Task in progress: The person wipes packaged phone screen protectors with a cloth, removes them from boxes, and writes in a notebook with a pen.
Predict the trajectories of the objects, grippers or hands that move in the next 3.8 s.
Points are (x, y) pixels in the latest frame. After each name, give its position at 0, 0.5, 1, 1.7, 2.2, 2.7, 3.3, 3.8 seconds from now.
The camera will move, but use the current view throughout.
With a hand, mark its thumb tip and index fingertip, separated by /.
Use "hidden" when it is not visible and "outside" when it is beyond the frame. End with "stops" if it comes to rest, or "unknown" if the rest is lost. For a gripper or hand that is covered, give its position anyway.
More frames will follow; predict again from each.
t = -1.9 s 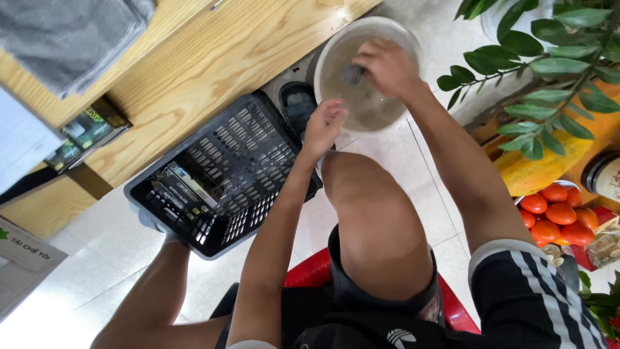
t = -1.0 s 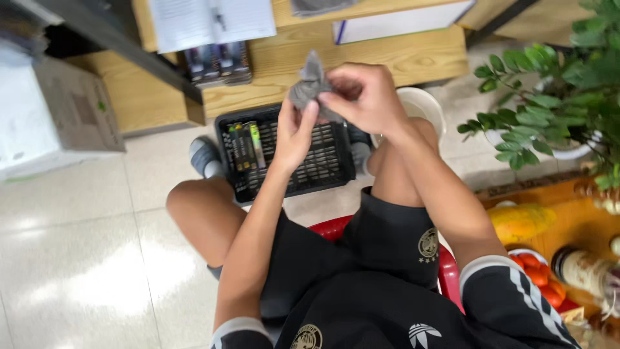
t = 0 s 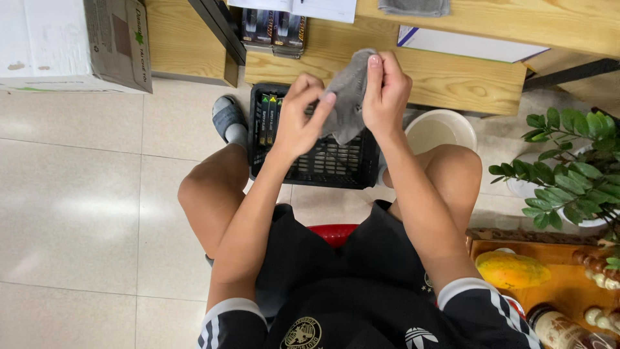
gray cleaning cloth: (347, 97) (355, 105) (350, 105) (349, 75) (347, 73) (351, 54) (358, 61) (361, 69)
left hand: (332, 97)/(327, 109) (338, 80)/(332, 91) (313, 71)/(329, 84) (297, 59)/(282, 88) (293, 71)/(261, 91) (270, 48)/(270, 71) (262, 53)/(268, 56) (282, 56)/(272, 35)
right hand: (375, 60)/(371, 73) (363, 116)/(355, 86) (358, 104)/(354, 84) (400, 74)/(411, 40) (437, 48)/(435, 37) (429, 56)/(439, 34) (459, 46)/(455, 35) (475, 43)/(465, 66)

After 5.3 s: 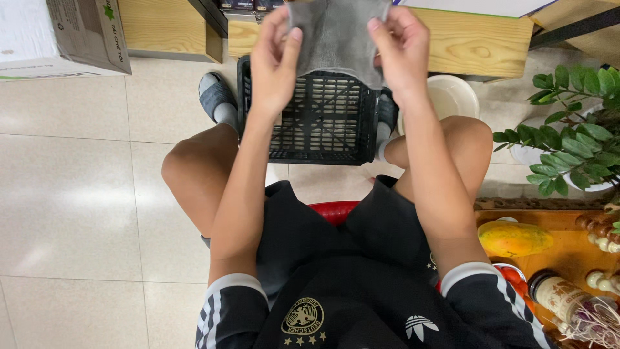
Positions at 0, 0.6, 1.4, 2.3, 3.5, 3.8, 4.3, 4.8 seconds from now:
gray cleaning cloth: (336, 39) (322, 35) (316, 68) (327, 43) (396, 35) (394, 28) (386, 31) (435, 29)
holographic screen protector box: (279, 96) (279, 96) (279, 96) (279, 96) (279, 96) (278, 83) (284, 81) (366, 63)
left hand: (298, 33)/(294, 11) (329, 52)/(322, 35) (303, 49)/(305, 44) (350, 60)/(346, 43) (294, 121)/(275, 107) (283, 113)/(277, 99) (300, 120)/(291, 98) (352, 71)/(338, 44)
right hand: (372, 21)/(371, 19) (338, 54)/(328, 40) (341, 74)/(349, 61) (373, 56)/(335, 70) (432, 17)/outside (431, 14)/outside (423, 15)/(397, 0) (481, 6)/outside

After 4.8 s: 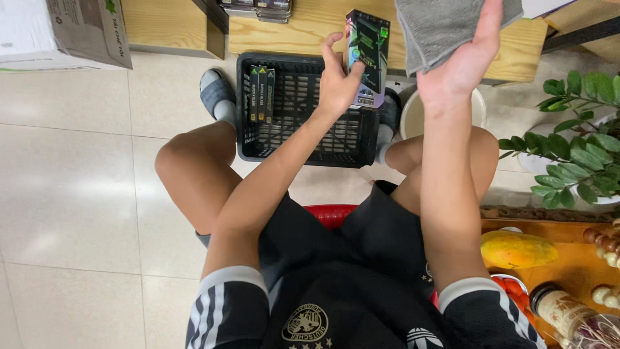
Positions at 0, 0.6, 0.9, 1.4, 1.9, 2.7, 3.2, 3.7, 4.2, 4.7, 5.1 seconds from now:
gray cleaning cloth: (444, 25) (417, 15) (362, 76) (302, 89) (337, 56) (350, 69) (348, 71) (366, 19) (342, 93) (298, 99) (336, 43)
holographic screen protector box: (367, 60) (339, 51) (316, 28) (241, 40) (320, 115) (278, 49) (305, 71) (331, 106) (282, 54) (284, 63) (328, 112)
left hand: (356, 68)/(343, 40) (254, 21)/outside (331, 70)/outside (183, 9)/outside (311, 46)/(343, 37) (224, 11)/outside (294, 31)/(279, 18) (332, 66)/(324, 42) (228, 26)/(236, 12) (250, 26)/(276, 17) (317, 54)/(341, 57)
right hand: (493, 1)/outside (390, 12)/(397, 7) (360, 44)/(338, 39) (313, 128)/(291, 92) (328, 99)/(329, 42) (373, 67)/(339, 56) (337, 91)/(328, 71) (397, 24)/(348, 17) (309, 99)/(318, 72) (297, 122)/(286, 79) (336, 71)/(334, 24)

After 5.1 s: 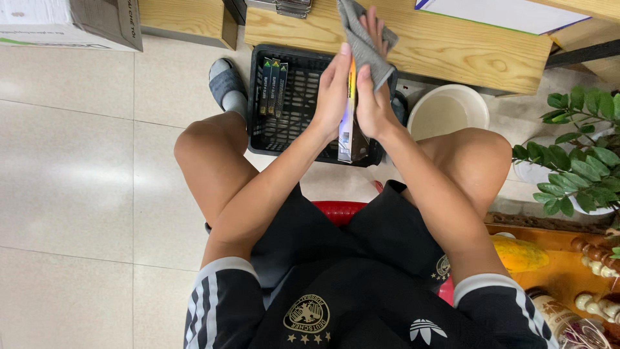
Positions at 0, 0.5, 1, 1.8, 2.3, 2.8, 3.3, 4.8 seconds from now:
gray cleaning cloth: (366, 41) (415, 47) (392, 44) (395, 71) (432, 50) (349, 82) (386, 58) (376, 51)
holographic screen protector box: (351, 109) (352, 84) (347, 88) (355, 97) (349, 91) (304, 55) (307, 55) (357, 135)
left hand: (345, 50)/(367, 55) (384, 86)/(354, 19) (378, 80)/(341, 4) (350, 49)/(360, 42) (313, 44)/(329, 43) (277, 39)/(290, 43) (262, 30)/(277, 35) (356, 78)/(353, 85)
right hand: (365, 68)/(365, 22) (447, 51)/(413, 30) (394, 46)/(389, 16) (383, 63)/(353, 60) (488, 28)/(454, 0) (325, 110)/(327, 76) (383, 66)/(405, 27) (373, 65)/(370, 37)

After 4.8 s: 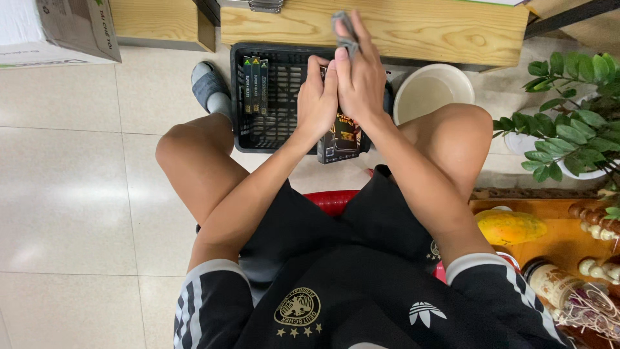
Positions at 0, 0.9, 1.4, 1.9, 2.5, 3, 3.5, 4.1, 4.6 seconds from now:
gray cleaning cloth: (345, 33) (454, 30) (492, 86) (429, 98) stops
holographic screen protector box: (340, 121) (318, 71) (324, 72) (327, 73) (339, 50) (324, 48) (305, 44) (315, 46) (321, 47)
stack of screen protectors in white sleeves: hidden hidden hidden hidden hidden hidden hidden (343, 49) (327, 36)
left hand: (332, 64)/(331, 72) (279, 27)/(295, 32) (286, 27)/(301, 36) (290, 25)/(302, 33) (327, 54)/(335, 23) (346, 77)/(330, 6) (326, 75)/(330, 13) (329, 74)/(336, 32) (325, 69)/(315, 4)
right hand: (346, 49)/(340, 21) outside/(507, 35) (494, 54)/(511, 64) (507, 40)/(498, 44) (354, 37)/(365, 5) (343, 45)/(343, 32) (343, 45)/(346, 16) (365, 42)/(351, 35) (340, 39)/(333, 25)

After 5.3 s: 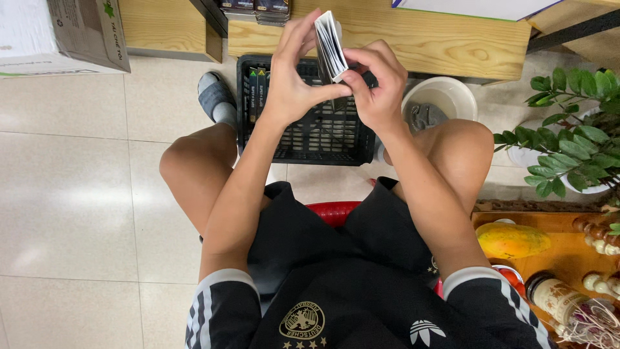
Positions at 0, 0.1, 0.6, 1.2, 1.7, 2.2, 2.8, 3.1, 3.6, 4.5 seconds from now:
holographic screen protector box: (330, 60) (330, 59) (337, 115) (342, 80) (328, 53) (240, 31) (319, 58) (318, 124) (292, 110) (274, 96)
stack of screen protectors in white sleeves: (330, 46) (330, 43) (351, 94) hidden hidden (347, 52) (408, 27) (392, 30) (376, 37) (336, 65)
left hand: (351, 90)/(319, 11) (351, 82)/(318, 10) (345, 116)/(342, 53) (332, 56)/(304, 18) (364, 94)/(329, 13) (264, 75)/(251, 30) (289, 47)/(333, 57) (322, 120)/(314, 121) (292, 115)/(280, 107) (316, 77)/(298, 61)
right hand: (343, 68)/(342, 53) (345, 66)/(343, 53) (360, 100)/(343, 50) (350, 66)/(367, 58) (373, 36)/(339, 27) (374, 38)/(359, 38) (455, 14)/(442, 8) (446, 17)/(439, 11) (433, 21)/(430, 14) (380, 36)/outside

